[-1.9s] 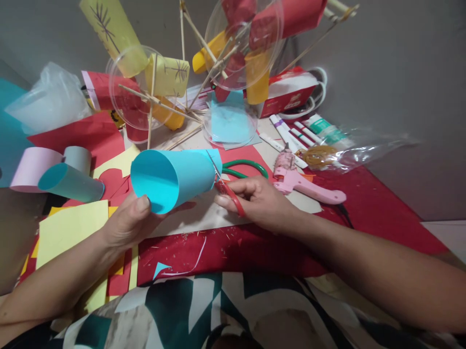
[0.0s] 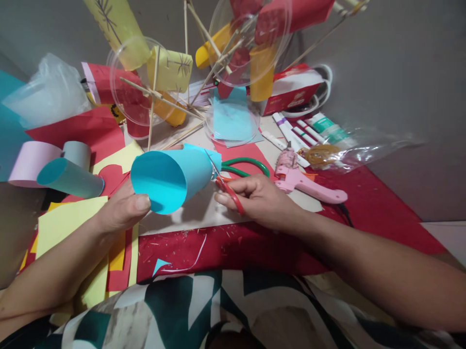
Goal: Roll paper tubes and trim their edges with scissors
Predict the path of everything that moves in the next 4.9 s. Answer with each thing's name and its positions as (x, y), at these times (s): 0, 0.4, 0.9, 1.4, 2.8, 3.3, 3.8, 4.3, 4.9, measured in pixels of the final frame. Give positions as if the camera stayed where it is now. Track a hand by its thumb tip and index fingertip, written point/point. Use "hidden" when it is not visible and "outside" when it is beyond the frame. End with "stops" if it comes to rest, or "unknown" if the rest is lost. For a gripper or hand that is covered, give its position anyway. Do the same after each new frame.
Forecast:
light blue paper tube: (174, 177) (173, 176) (172, 175) (175, 173) hidden hidden (168, 184) (168, 185) (173, 175)
left hand: (137, 195)/(168, 159) (141, 186)/(177, 155) (133, 174)/(170, 147) (138, 173)/(177, 156) unknown

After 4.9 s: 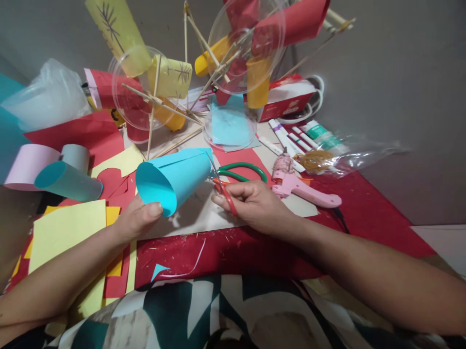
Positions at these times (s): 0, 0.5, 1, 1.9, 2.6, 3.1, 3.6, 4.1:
light blue paper tube: (173, 179) (172, 182) (171, 184) (170, 187) (167, 186) (169, 189) (178, 198) (181, 204)
left hand: (145, 205)/(175, 166) (144, 201)/(173, 166) (146, 203)/(174, 163) (140, 206)/(176, 167) (131, 201)/(171, 165) (133, 204)/(170, 165) (162, 235)/(179, 164) (163, 244)/(183, 168)
right hand: (206, 202)/(242, 211) (204, 205)/(238, 212) (202, 207)/(237, 213) (204, 206)/(240, 213) (203, 207)/(243, 212) (204, 205)/(243, 211) (217, 203)/(240, 205) (222, 206)/(248, 206)

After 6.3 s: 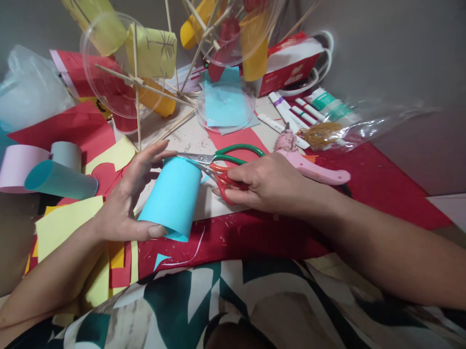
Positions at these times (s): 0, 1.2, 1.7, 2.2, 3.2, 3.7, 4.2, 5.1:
light blue paper tube: (173, 198) (164, 176) (165, 181) (166, 186) (166, 190) (164, 190) (165, 192) (165, 195)
left hand: (164, 239)/(166, 142) (124, 211)/(153, 137) unknown
right hand: (224, 189)/(243, 193) (216, 181)/(234, 192) (212, 188)/(237, 193) (211, 188)/(243, 192) stops

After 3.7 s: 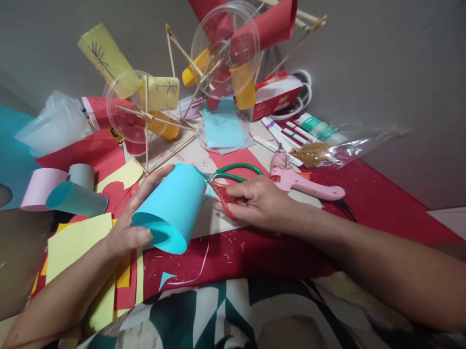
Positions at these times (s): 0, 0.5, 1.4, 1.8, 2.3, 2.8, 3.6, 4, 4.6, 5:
right hand: (216, 206)/(246, 211) (217, 205)/(242, 212) (216, 207)/(245, 210) (218, 204)/(247, 209) (215, 209)/(242, 209) (216, 205)/(243, 210) (214, 207)/(232, 211) (214, 210)/(241, 211) stops

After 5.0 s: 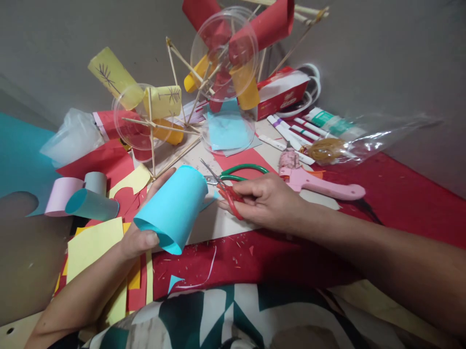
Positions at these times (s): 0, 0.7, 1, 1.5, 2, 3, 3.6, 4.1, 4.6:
light blue paper tube: (173, 208) (169, 199) (172, 207) (175, 211) stops
red-handled scissors: (226, 190) (237, 192) (231, 196) (230, 201) (225, 199) stops
left hand: (148, 237)/(162, 177) (148, 200)/(176, 165) (151, 209)/(178, 174) (154, 214)/(181, 179) (158, 230)/(181, 180) (162, 225)/(175, 179) (162, 223)/(173, 178) (163, 236)/(178, 179) (160, 232)/(173, 179)
right hand: (219, 203)/(244, 213) (220, 211)/(256, 210) (220, 215)/(252, 214) (216, 221)/(246, 219) (216, 216)/(248, 217) (222, 213)/(252, 214) (226, 208)/(254, 214) (228, 208)/(248, 214) (225, 206)/(252, 215)

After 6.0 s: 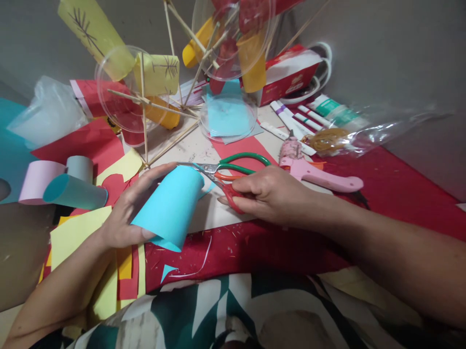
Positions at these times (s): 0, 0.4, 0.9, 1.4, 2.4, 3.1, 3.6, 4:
light blue paper tube: (170, 207) (165, 205) (177, 212) (178, 212) (173, 211) (173, 214) (167, 211) (147, 192)
left hand: (153, 241)/(174, 168) (146, 226)/(168, 165) (164, 257)/(177, 173) (166, 259)/(182, 175) (151, 251)/(180, 174) (147, 252)/(180, 175) (145, 199)/(176, 175) (117, 161)/(130, 159)
right hand: (228, 197)/(251, 206) (223, 201)/(261, 200) (223, 206)/(254, 204) (226, 202)/(252, 203) (229, 199)/(250, 205) (225, 204)/(255, 206) (227, 195)/(254, 198) (223, 205)/(254, 205)

